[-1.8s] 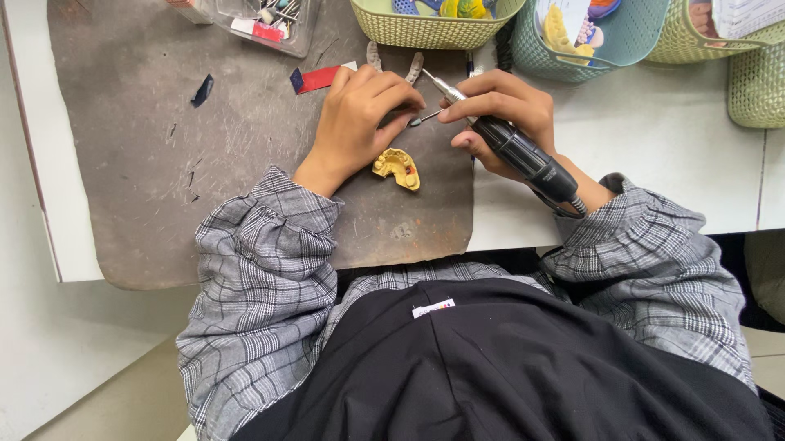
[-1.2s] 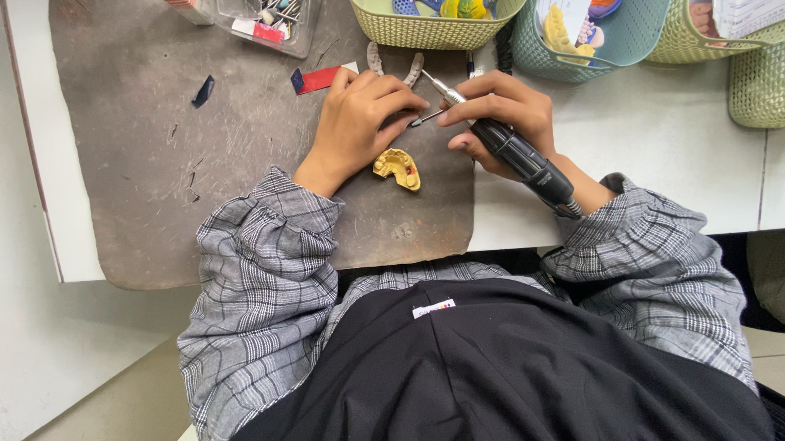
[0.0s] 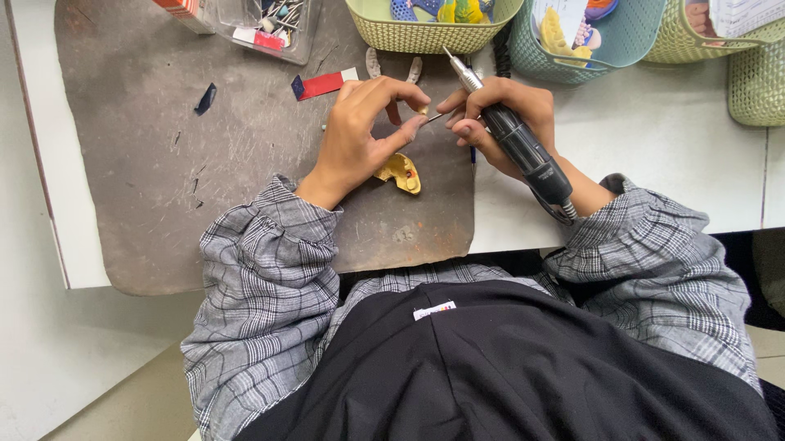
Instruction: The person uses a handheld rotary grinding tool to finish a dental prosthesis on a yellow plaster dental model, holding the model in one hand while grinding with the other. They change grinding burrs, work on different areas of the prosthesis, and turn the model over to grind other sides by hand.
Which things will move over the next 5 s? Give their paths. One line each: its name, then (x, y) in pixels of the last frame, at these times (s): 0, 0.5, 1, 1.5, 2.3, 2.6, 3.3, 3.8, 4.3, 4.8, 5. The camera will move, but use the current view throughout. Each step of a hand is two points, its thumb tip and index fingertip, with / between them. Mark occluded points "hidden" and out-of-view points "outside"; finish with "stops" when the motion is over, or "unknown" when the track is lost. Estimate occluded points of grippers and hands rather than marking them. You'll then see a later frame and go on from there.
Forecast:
black and silver rotary handpiece: (515, 141) (512, 144) (514, 145) (537, 160) (542, 175) (542, 176) (539, 174) stops
small ivory dental crown: (423, 110) (438, 132) (439, 132) (425, 115) stops
left hand: (423, 124)/(419, 102) (433, 143)/(424, 126) (434, 142)/(431, 120) (424, 127)/(426, 106) stops
right hand: (455, 124)/(469, 112) (446, 134)/(465, 124) (450, 135)/(464, 114) (482, 148)/(484, 118) (473, 151)/(475, 127) (474, 150)/(469, 132) (474, 149)/(470, 137) stops

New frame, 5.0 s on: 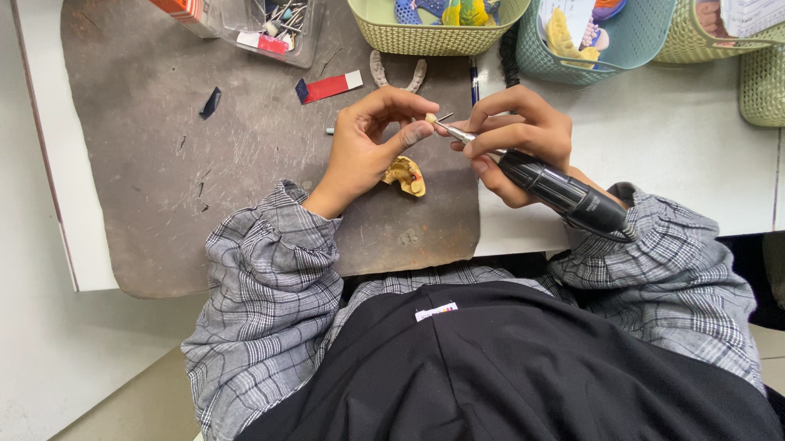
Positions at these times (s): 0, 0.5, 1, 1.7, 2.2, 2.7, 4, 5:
black and silver rotary handpiece: (538, 178) (537, 177) (537, 177) (536, 177) (536, 177) (535, 177) (496, 157) (460, 152)
small ivory dental crown: (432, 119) (432, 119) (432, 118) (432, 118) (432, 118) (432, 118) (403, 94) (435, 117)
left hand: (427, 130)/(429, 108) (428, 131)/(430, 109) (428, 130)/(430, 108) (428, 130)/(430, 108) (428, 130)/(430, 108) (427, 130)/(429, 109) (407, 103)/(400, 84) (438, 127)/(433, 107)
right hand: (478, 151)/(471, 142) (477, 151)/(471, 143) (476, 151)/(470, 143) (474, 151)/(469, 143) (477, 151)/(470, 143) (476, 153)/(469, 143) (446, 140)/(458, 127) (462, 118)/(457, 99)

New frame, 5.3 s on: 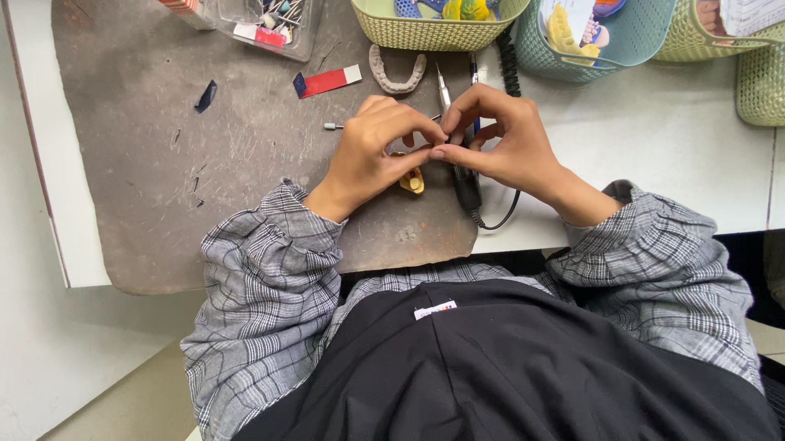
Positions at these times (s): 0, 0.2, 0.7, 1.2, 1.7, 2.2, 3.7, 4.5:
yellow plaster dental model: (411, 178) (411, 178) (411, 178) (412, 159) (418, 125) (430, 127) (445, 125) (453, 138)
small ivory dental crown: (439, 145) (440, 143) (452, 116) (452, 125) (450, 118) (454, 123) (453, 144) (454, 151)
left hand: (439, 153)/(436, 135) (436, 152)/(435, 135) (435, 160)/(424, 129) (411, 183)/(415, 144) (413, 144)/(430, 99) (426, 145)/(424, 98) (416, 131)/(452, 105) (426, 139)/(471, 118)
right hand: (438, 150)/(448, 125) (444, 146)/(452, 126) (462, 123)/(465, 108) (457, 134)/(464, 126) (458, 123)/(460, 106) (465, 129)/(466, 111) (453, 151)/(469, 129) (449, 164)/(469, 140)

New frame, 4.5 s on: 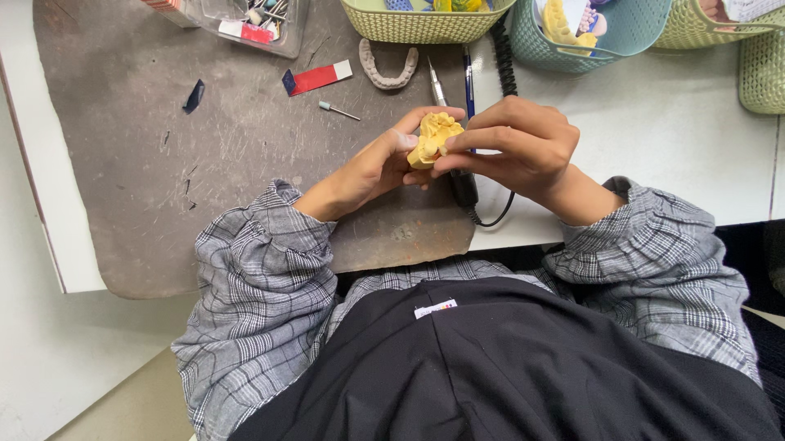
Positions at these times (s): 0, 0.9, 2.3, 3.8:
small ivory dental crown: (443, 149) (439, 148) (444, 141) (458, 128)
left hand: (415, 139)/(459, 115) (415, 141)/(451, 103) (418, 122)/(449, 170) (423, 133)/(431, 130)
right hand: (438, 163)/(457, 137) (445, 150)/(443, 136) (453, 143)/(446, 139) (464, 131)/(450, 133)

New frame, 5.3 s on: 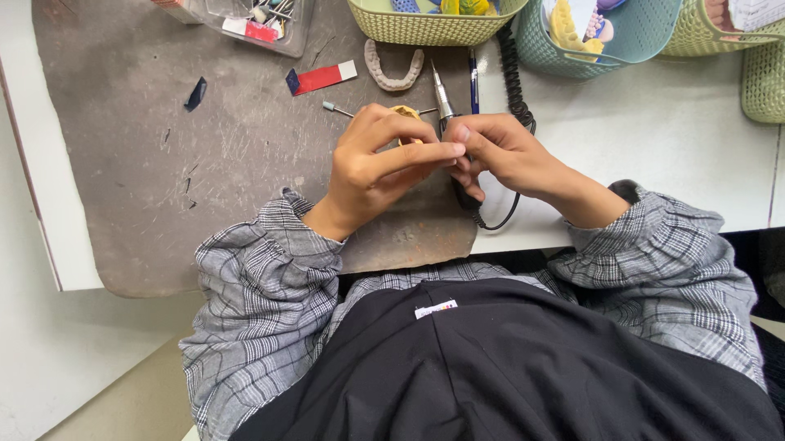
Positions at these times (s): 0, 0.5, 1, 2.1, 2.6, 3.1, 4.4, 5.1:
black and silver rotary handpiece: (454, 137) (454, 137) (454, 137) (467, 123) (468, 127) (461, 155) (467, 166) (478, 163)
small ivory dental crown: hidden (446, 152) (444, 158) (420, 177) stops
clear plastic box of burrs: (258, 21) (258, 21) (258, 21) (258, 21) (258, 21) (258, 21) (258, 21) (262, 40)
left hand: (438, 163)/(454, 145) (444, 158)/(434, 139) (449, 165)/(434, 145) (445, 186)/(435, 157) (467, 191)/(458, 155) (469, 196)/(444, 165) (469, 201)/(451, 172) (309, 81)/(279, 49)
right hand: (459, 130)/(459, 163) (458, 149)/(454, 171) (456, 152)/(451, 175) (471, 122)/(466, 111) (468, 154)/(459, 115) (490, 144)/(475, 110) (600, 83)/(557, 111) (482, 102)/(477, 129)

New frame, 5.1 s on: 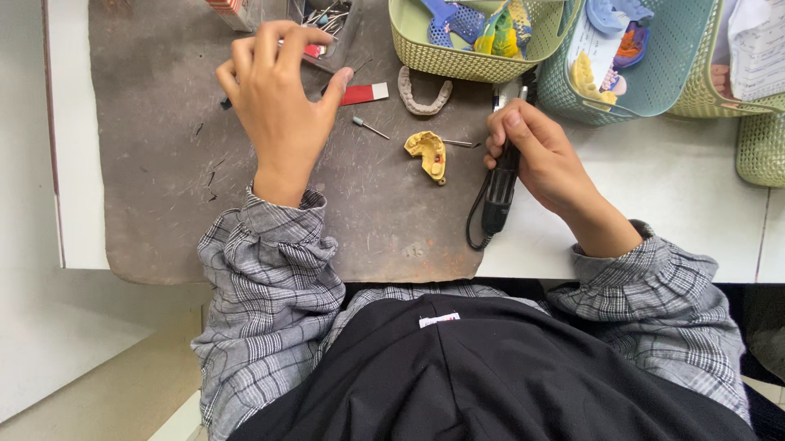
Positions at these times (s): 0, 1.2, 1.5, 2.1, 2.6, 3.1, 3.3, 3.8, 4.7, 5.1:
black and silver rotary handpiece: (505, 169) (485, 172) (475, 178) (474, 177) (482, 178) stops
clear plastic box of burrs: (307, 25) (346, 88) (344, 91) (344, 83) stops
left hand: (344, 73)/(321, 36) (343, 109)/(349, 93) (336, 108)/(350, 86) (321, 69)/(323, 73) (329, 71)/(332, 44) (399, 105)/(398, 94) (439, 145)/(439, 128) (457, 162)/(459, 148) (475, 175)/(484, 153) (469, 177)/(471, 160)
right hand: (512, 113)/(502, 139) (470, 154)/(461, 156) (463, 160)/(455, 164) (462, 158)/(454, 159) (483, 138)/(466, 134) (483, 142)/(467, 123) (481, 148)/(468, 127) (472, 166)/(459, 164) (481, 164)/(479, 168) (478, 165)/(472, 169)

